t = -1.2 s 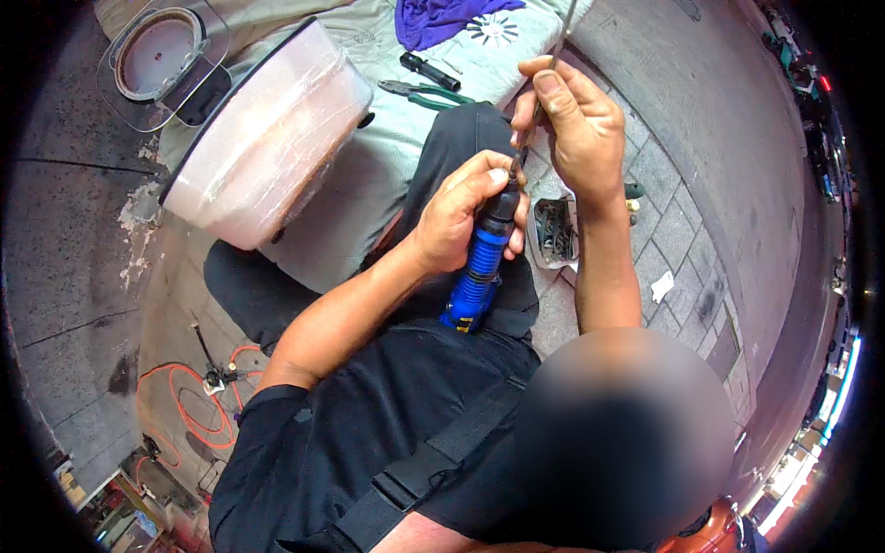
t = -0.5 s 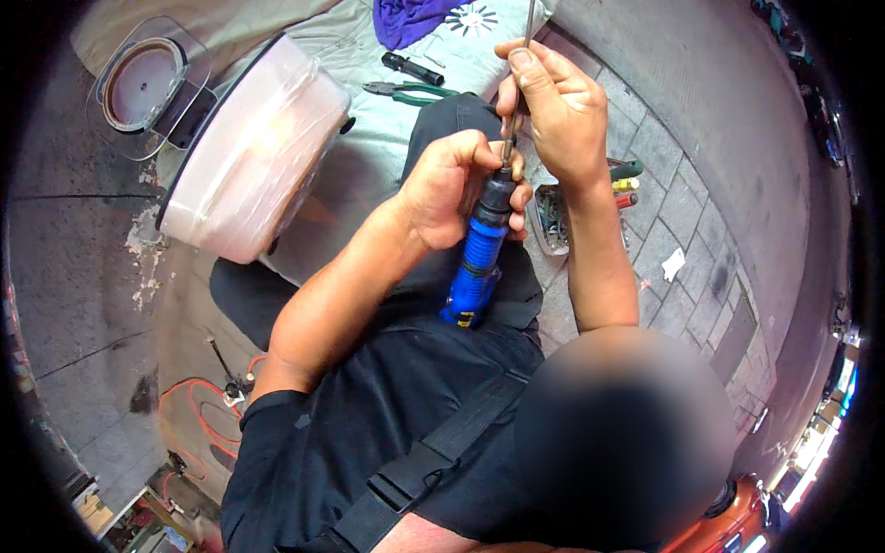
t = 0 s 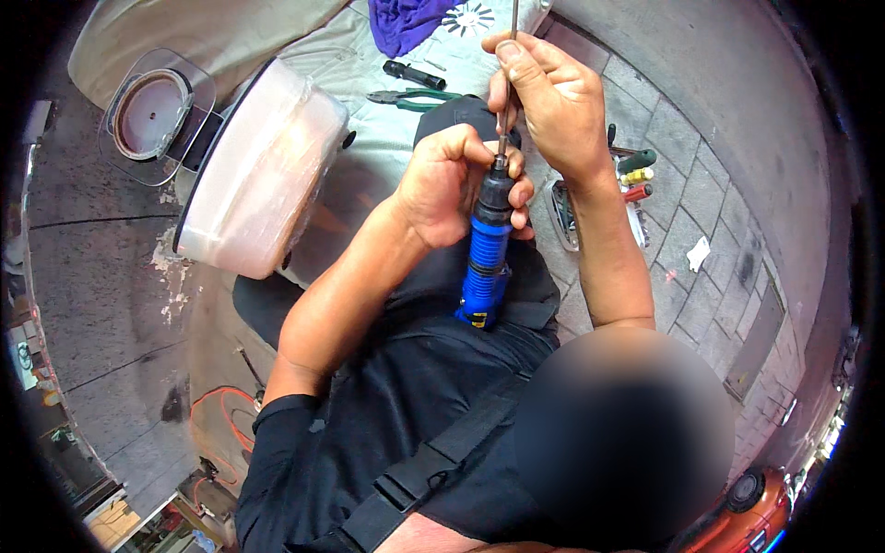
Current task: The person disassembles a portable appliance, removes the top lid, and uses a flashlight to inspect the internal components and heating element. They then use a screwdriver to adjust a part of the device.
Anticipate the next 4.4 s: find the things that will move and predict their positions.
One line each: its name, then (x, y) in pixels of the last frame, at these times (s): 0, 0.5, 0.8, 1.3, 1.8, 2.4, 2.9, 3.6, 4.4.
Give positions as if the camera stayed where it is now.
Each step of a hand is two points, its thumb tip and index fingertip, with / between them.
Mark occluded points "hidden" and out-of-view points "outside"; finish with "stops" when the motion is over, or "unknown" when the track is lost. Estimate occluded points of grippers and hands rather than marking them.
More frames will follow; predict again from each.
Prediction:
blue electric screwdriver: (488, 247) (488, 256) (500, 264) (492, 256) (487, 251) (473, 238) (466, 254) (321, 251) (296, 27)
long metal screwdriver bit: (510, 62) (504, 71) (529, 86) (527, 77) (513, 67) (463, 45) (462, 19) (148, 98) (224, 92)
left hand: (486, 146)/(514, 167) (496, 162)/(519, 161) (509, 179)/(537, 176) (505, 171)/(515, 166) (487, 145)/(517, 149) (451, 127)/(496, 139) (456, 127)/(484, 143) (154, 189)/(183, 133) (208, 171)/(203, 161)
right hand: (507, 50)/(483, 49) (499, 59)/(476, 59) (539, 72)/(502, 66) (524, 73)/(499, 67) (505, 71)/(488, 85) (457, 35)/(459, 68) (472, 39)/(464, 33) (431, 214)/(374, 243) (254, 40)/(341, 6)

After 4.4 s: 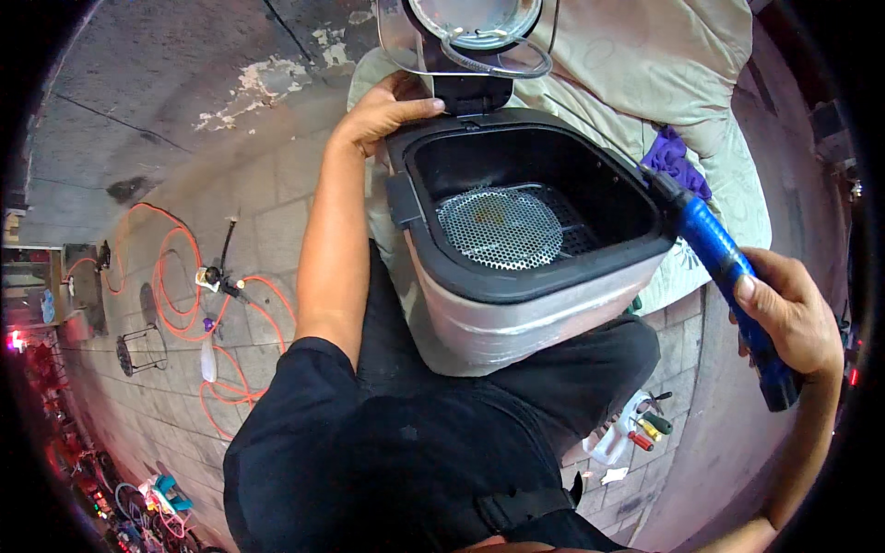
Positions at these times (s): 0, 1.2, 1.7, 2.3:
blue electric screwdriver: (722, 270) (658, 200) stops
long metal screwdriver bit: (602, 135) (534, 110) stops
right hand: (731, 281)/(731, 277) (645, 190)/(673, 204) (643, 215)/(675, 220) (633, 204)/(666, 220)

